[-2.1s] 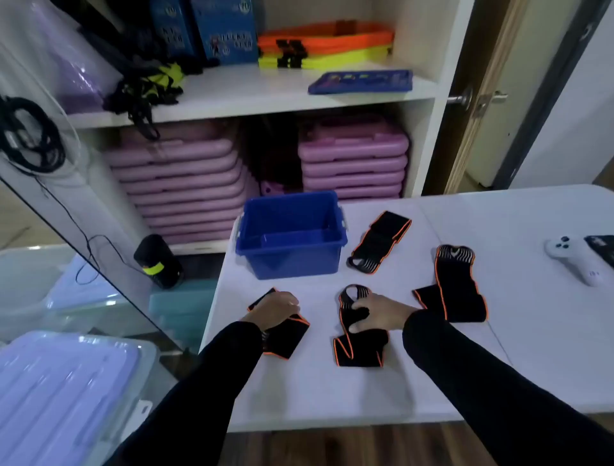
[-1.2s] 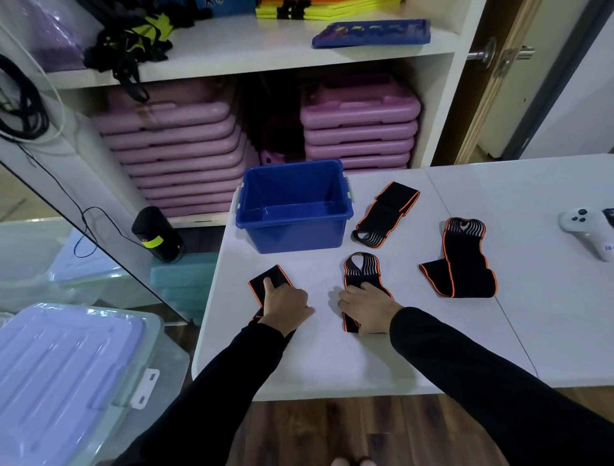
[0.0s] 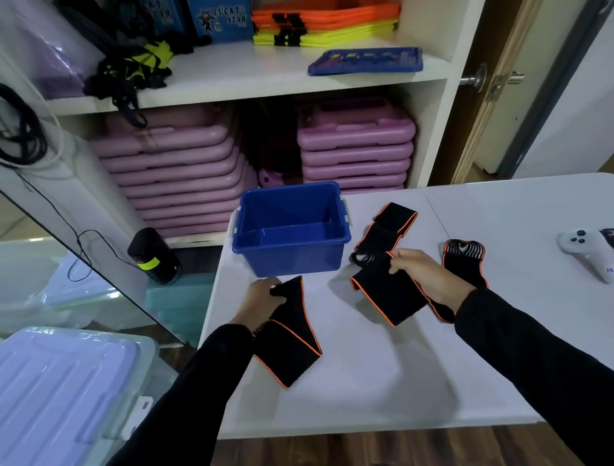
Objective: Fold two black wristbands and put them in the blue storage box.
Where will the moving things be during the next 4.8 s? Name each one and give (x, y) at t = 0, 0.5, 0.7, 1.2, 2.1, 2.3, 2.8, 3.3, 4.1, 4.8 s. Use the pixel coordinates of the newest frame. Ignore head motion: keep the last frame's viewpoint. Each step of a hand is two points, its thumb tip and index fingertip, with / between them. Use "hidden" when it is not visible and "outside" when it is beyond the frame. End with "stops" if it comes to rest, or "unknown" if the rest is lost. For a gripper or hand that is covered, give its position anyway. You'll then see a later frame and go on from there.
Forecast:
black wristband with orange trim: (288, 334) (333, 321) (338, 319) (346, 321) (352, 280) (357, 281) (367, 281) (392, 282) (397, 208) (394, 204)
black wristband with orange trim: (389, 290) (377, 278) (384, 280) (372, 272) (420, 273) (415, 268) (386, 284) (400, 283) (402, 205) (398, 201)
left hand: (280, 298)/(280, 287) (323, 246)/(331, 241) (339, 230)/(338, 231) (337, 218)/(348, 229) (327, 215)/(328, 196) (340, 198)/(350, 198) (380, 191)/(370, 175) (385, 197)/(380, 174) (403, 210)/(400, 202) (397, 232)/(402, 229)
right hand: (389, 270)/(385, 266) (384, 253)/(371, 224) (390, 235)/(377, 205) (379, 260)/(355, 232) (430, 214)/(424, 199) (414, 197)/(415, 171) (366, 214)/(376, 161) (397, 170)/(407, 141) (405, 86)/(405, 69) (416, 51)/(417, 40)

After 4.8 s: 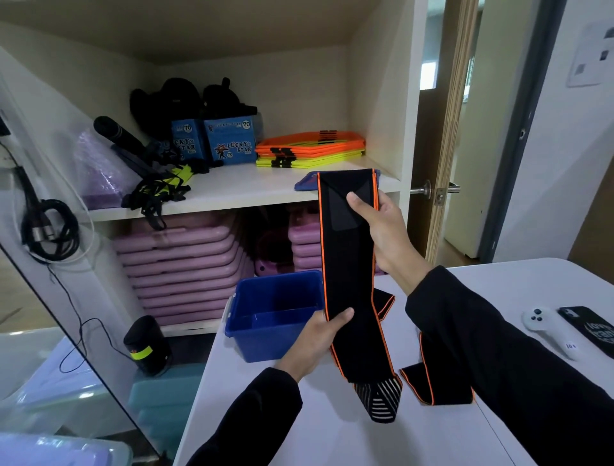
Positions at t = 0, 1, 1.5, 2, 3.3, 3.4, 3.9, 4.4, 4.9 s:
black wristband with orange trim: (348, 288) (358, 282) (333, 288) (333, 304) (337, 314) (342, 313) (329, 295) (336, 289) (332, 305)
black wristband with orange trim: (351, 286) (361, 281) (336, 288) (336, 304) (343, 314) (347, 313) (334, 295) (339, 289) (334, 306)
left hand: (356, 311)/(361, 308) (366, 339)/(369, 327) (322, 226)/(319, 210) (319, 230)/(308, 209) (332, 249)/(326, 225) (330, 248)/(323, 222) (314, 244)/(310, 212) (335, 259)/(338, 259) (329, 247)/(329, 238)
right hand: (347, 194)/(347, 188) (362, 183)/(360, 179) (330, 220)/(323, 210) (335, 235)/(325, 223) (361, 223)/(338, 215) (358, 218)/(337, 212) (332, 236)/(328, 219) (350, 220)/(350, 204) (339, 226)/(337, 204)

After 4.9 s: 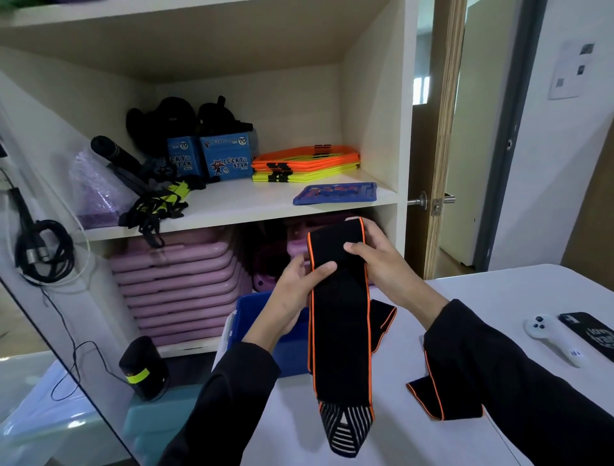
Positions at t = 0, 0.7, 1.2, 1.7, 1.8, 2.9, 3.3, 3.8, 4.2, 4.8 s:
black wristband with orange trim: (340, 322) (349, 314) (351, 301) (354, 298) (353, 293) (347, 291) (344, 299) (339, 289) (338, 296) (346, 294)
black wristband with orange trim: (342, 322) (352, 314) (354, 301) (357, 298) (356, 293) (348, 291) (346, 299) (341, 289) (340, 296) (348, 293)
left hand: (335, 263)/(333, 253) (330, 253)/(325, 246) (343, 254)/(346, 242) (348, 260)/(347, 235) (347, 259)/(338, 229) (347, 275)/(340, 259) (337, 265)/(330, 253) (338, 294)/(332, 257) (332, 294)/(330, 263) (340, 277)/(347, 276)
right hand: (344, 241)/(341, 219) (343, 252)/(347, 220) (355, 252)/(362, 249) (371, 230)/(354, 226) (364, 232)/(358, 224) (349, 256)/(346, 237) (351, 273)/(346, 261) (347, 248)/(338, 247) (340, 282)/(335, 265) (368, 296)/(342, 274)

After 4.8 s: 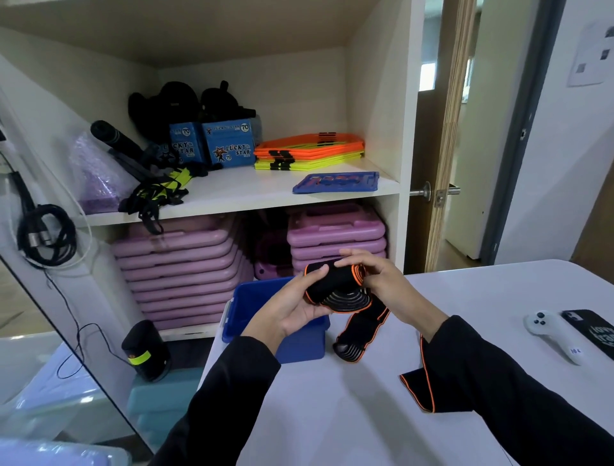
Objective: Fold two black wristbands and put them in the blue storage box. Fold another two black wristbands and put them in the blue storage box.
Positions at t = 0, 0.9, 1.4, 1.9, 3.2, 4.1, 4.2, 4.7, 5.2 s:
black wristband with orange trim: (336, 284) (275, 294) (265, 310) (258, 339) (259, 333) stops
black wristband with orange trim: (338, 284) (277, 294) (266, 309) (259, 338) (260, 333) stops
black wristband with orange trim: (363, 328) (363, 328) (363, 328) (363, 328) (363, 328) (368, 329) (366, 322) (363, 336) (359, 380)
black wristband with orange trim: (433, 385) (433, 385) (433, 385) (433, 385) (433, 385) (418, 323) (423, 325) (430, 330) (425, 327)
left hand: (330, 268)/(340, 267) (274, 295)/(271, 278) (233, 294)/(234, 294) (225, 311)/(230, 302) (225, 310)/(230, 302) (371, 294)/(381, 291) (385, 310)/(392, 306) (379, 339)/(382, 328) (364, 362)/(383, 353)
right hand: (359, 288)/(333, 265) (284, 289)/(281, 284) (275, 305)/(276, 299) (267, 339)/(266, 335) (324, 295)/(322, 287) (438, 338)/(432, 343) (444, 347)/(441, 349) (441, 362)/(446, 362) (414, 364)/(424, 355)

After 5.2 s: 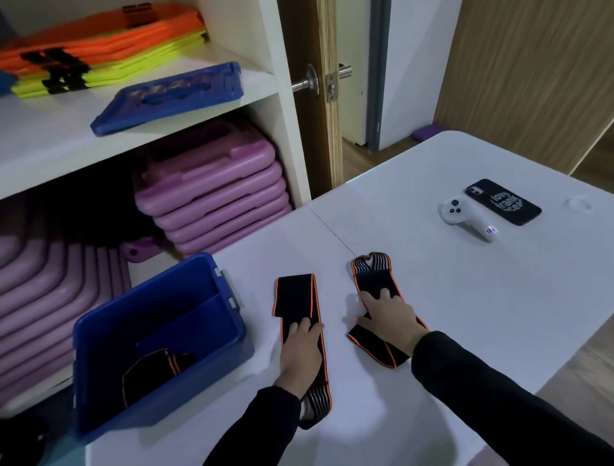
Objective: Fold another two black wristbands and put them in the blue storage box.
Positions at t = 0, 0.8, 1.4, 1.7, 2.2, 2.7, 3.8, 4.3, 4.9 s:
black wristband with orange trim: (301, 336) (309, 355) (294, 341) (286, 338) (273, 332) (210, 296) (163, 236) (164, 224) (181, 264)
black wristband with orange trim: (380, 309) (371, 312) (323, 314) (332, 343) (303, 324) (188, 332) (118, 269) (119, 253) (140, 306)
left hand: (304, 338)/(321, 314) (296, 302)/(297, 288) (266, 255)/(270, 256) (266, 279)/(270, 274) (176, 239)/(192, 219) (48, 187)/(14, 167) (178, 269)/(149, 259) (200, 288)/(186, 285) outside
right hand: (358, 315)/(364, 296) (359, 316)/(352, 311) (328, 243)/(325, 237) (316, 248)/(312, 236) (252, 220)/(242, 221) (92, 166)/(79, 67) (0, 32)/outside outside (60, 157)/(27, 122)

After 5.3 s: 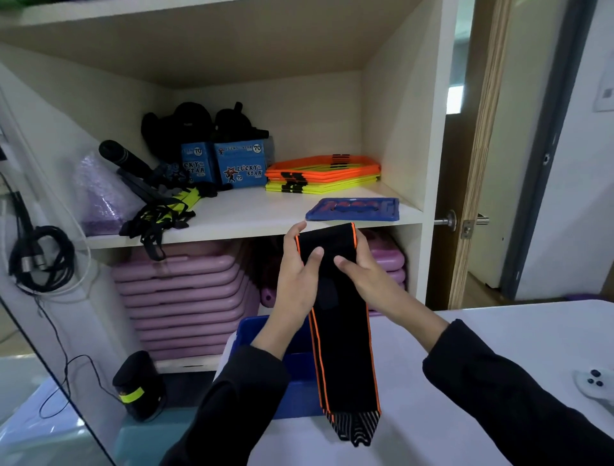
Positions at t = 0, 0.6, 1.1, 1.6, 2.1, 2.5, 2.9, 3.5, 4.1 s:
black wristband with orange trim: (341, 329) (348, 330) (351, 310) (345, 316) (334, 317) (342, 320) (342, 301) (346, 298) (353, 305)
black wristband with orange trim: (344, 329) (351, 330) (353, 310) (348, 316) (337, 317) (345, 320) (345, 301) (349, 298) (356, 305)
left hand: (323, 246)/(310, 219) (356, 259)/(338, 235) (335, 259)/(323, 232) (329, 253)/(323, 238) (319, 249)/(341, 253) (337, 269)/(336, 249) (343, 255)/(324, 225) (343, 275)/(343, 261) (346, 290)/(346, 268)
right hand: (333, 254)/(339, 220) (359, 235)/(353, 217) (358, 257)/(351, 231) (342, 255)/(336, 231) (349, 262)/(333, 254) (362, 240)/(340, 234) (342, 244)/(352, 222) (349, 261)/(353, 236) (359, 278)/(354, 269)

